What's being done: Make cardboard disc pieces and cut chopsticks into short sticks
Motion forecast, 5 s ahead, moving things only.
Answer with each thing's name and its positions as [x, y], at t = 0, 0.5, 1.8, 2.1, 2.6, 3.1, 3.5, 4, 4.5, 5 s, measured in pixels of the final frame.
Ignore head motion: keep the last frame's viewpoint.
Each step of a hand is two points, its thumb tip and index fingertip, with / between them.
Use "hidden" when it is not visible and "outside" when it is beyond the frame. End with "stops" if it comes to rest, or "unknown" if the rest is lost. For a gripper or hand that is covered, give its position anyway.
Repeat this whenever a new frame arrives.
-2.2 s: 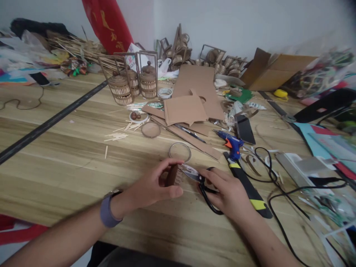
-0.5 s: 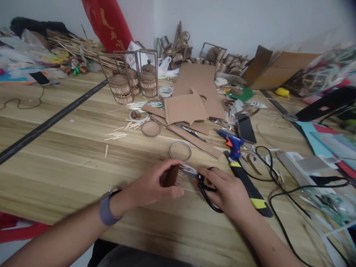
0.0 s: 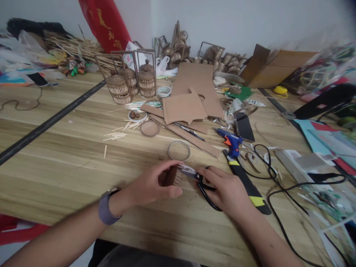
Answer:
toothed cardboard disc: [171, 177] [172, 177] [171, 178] [174, 186] [176, 189] [176, 187] [168, 170] [151, 160] stops
black scissors: [200, 179] [200, 180] [209, 182] [208, 179] [202, 184] [205, 182] [200, 177] [196, 173] [192, 176] [188, 178]
left hand: [182, 192]/[183, 165] [182, 194]/[184, 166] [184, 197]/[184, 165] [185, 211]/[185, 168] [186, 213]/[187, 171] [187, 211]/[188, 169] [178, 181]/[176, 154] [170, 161]/[171, 163] [167, 156]/[165, 167] [176, 168]/[172, 174]
right hand: [200, 180]/[194, 172] [201, 180]/[194, 173] [198, 177]/[199, 174] [193, 180]/[195, 169] [187, 184]/[190, 176] [190, 179]/[193, 172] [191, 177]/[190, 167] [190, 178]/[191, 167] [191, 181]/[187, 169] [190, 183]/[184, 171]

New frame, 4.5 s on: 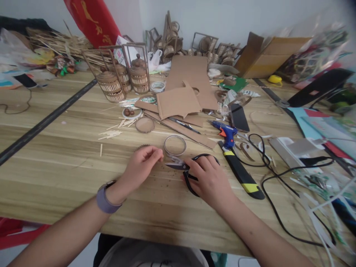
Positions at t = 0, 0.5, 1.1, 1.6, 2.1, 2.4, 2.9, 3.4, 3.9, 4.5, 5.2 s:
black scissors: [188, 168] [185, 170] [203, 161] [209, 164] stops
left hand: [162, 150]/[161, 161] [172, 161]/[168, 168] [160, 151]/[156, 168] [171, 166]/[165, 186] [174, 178]/[163, 195] [164, 162]/[157, 179] [161, 164]/[151, 178] [157, 159]/[153, 165] [153, 170]/[151, 141] [148, 171]/[148, 137] [143, 157]/[144, 138]
right hand: [187, 173]/[183, 162] [187, 175]/[180, 164] [204, 168]/[201, 154] [175, 180]/[172, 172] [207, 201]/[200, 197] outside/[270, 265] outside outside unknown

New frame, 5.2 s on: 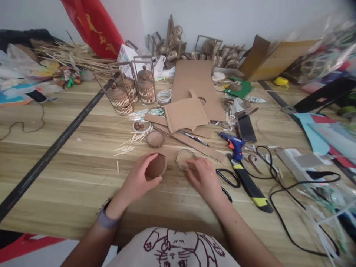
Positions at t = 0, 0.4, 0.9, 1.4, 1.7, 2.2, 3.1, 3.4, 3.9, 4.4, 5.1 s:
toothed cardboard disc: [156, 167] [148, 164] [150, 165] [135, 156] [129, 156] stops
cardboard ring: [185, 159] [188, 159] [191, 167] [174, 174] [155, 177] [154, 179] stops
small cut cardboard sheet: [186, 113] [186, 113] [186, 113] [186, 113] [186, 113] [186, 113] [186, 113] [189, 115] [193, 105] [198, 84] [204, 97]
large cardboard sheet: [194, 82] [194, 82] [194, 82] [194, 82] [194, 82] [194, 82] [194, 82] [194, 82] [195, 82] [194, 69] [194, 78]
left hand: [159, 175]/[158, 155] [153, 166]/[150, 155] [157, 168]/[156, 161] [140, 161]/[140, 151] [132, 156]/[132, 149] [140, 136]/[142, 137] [160, 129]/[162, 124] [163, 127]/[166, 122] [148, 98]/[148, 94] [143, 118]/[143, 115] [149, 117]/[149, 113]
right hand: [188, 169]/[185, 165] [190, 170]/[183, 164] [192, 178]/[190, 181] [176, 184]/[175, 187] [161, 190]/[157, 182] [188, 184]/[184, 182] [194, 149]/[191, 144] [194, 140]/[195, 130] [199, 118]/[191, 108] [203, 101]/[198, 88] [188, 145]/[185, 143]

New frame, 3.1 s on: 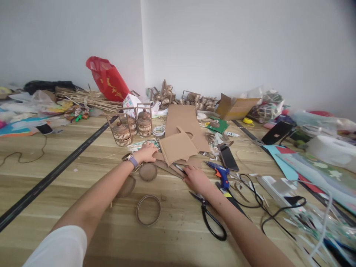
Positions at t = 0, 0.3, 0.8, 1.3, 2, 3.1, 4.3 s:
small cut cardboard sheet: [179, 147] [180, 146] [183, 138] [185, 124] [190, 133] stops
large cardboard sheet: [184, 122] [184, 122] [183, 121] [181, 112] [181, 119] stops
bundle of wrapped chopsticks: hidden hidden [149, 145] [150, 147] [152, 146] [158, 146] [185, 191]
left hand: [154, 159]/[157, 154] [158, 157]/[161, 153] [147, 133]/[146, 130] [140, 148]/[140, 146] [145, 148]/[145, 144] [154, 154]/[152, 151] [183, 239]/[176, 219]
right hand: [185, 178]/[183, 173] [185, 169]/[185, 160] [187, 150]/[181, 141] [190, 136]/[185, 127] [180, 174]/[177, 172] [159, 156]/[159, 153] [176, 184]/[179, 182]

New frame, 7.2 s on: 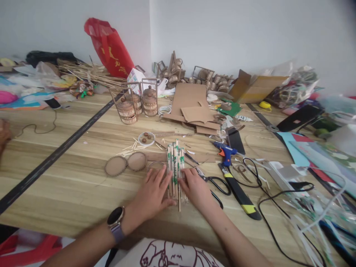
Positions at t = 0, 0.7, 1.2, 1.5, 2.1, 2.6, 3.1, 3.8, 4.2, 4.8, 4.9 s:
cardboard ring: [151, 175] [151, 175] [151, 175] [151, 175] [151, 175] [151, 175] [151, 175] [151, 175] [151, 175] [151, 175] [155, 183]
bundle of wrapped chopsticks: [176, 171] [176, 173] [176, 164] [183, 161] [186, 160] [188, 164] stops
short wooden sticks: [131, 148] [128, 148] [128, 150] [127, 149] [128, 148] [147, 145] [172, 173] stops
left hand: [175, 203]/[171, 173] [126, 151]/[128, 152] [125, 151]/[126, 153] [123, 149]/[124, 150] [124, 148]/[125, 149] [139, 153]/[138, 156] [154, 155]/[150, 156] [141, 150]/[141, 150] [160, 158]/[157, 161] [147, 177]/[148, 176] [140, 176]/[143, 177]
right hand: [181, 178]/[180, 175] [186, 178]/[182, 174] [163, 193]/[163, 174] [174, 180]/[173, 172] [181, 177]/[179, 169] [185, 175]/[183, 170] [195, 176]/[186, 169] [192, 173]/[188, 168] [195, 172]/[190, 166] [198, 173]/[192, 166] [198, 173]/[192, 166]

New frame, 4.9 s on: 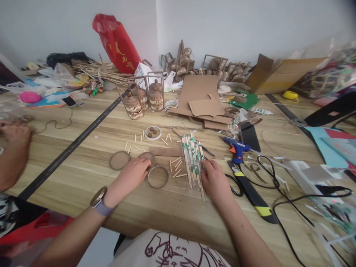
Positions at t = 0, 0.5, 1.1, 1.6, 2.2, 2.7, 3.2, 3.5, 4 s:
cardboard ring: [157, 177] [148, 172] [144, 179] [145, 178] [145, 174] stops
pair of chopsticks: hidden hidden hidden [206, 171] [204, 166] [210, 173] [211, 171] [191, 191] [178, 156]
left hand: [145, 169]/[148, 171] [153, 180]/[150, 182] [143, 186]/[142, 187] [146, 188]/[144, 189] [194, 181]/[196, 192] [195, 186]/[193, 200] [192, 176]/[191, 187] [177, 161]/[181, 172] [157, 146]/[161, 149]
right hand: [204, 169]/[198, 162] [204, 170]/[198, 163] [205, 171]/[199, 162] [205, 169]/[202, 160] [203, 164]/[200, 161] [222, 158]/[208, 164] [207, 165]/[203, 186] [185, 185]/[196, 213] [265, 175]/[263, 185]

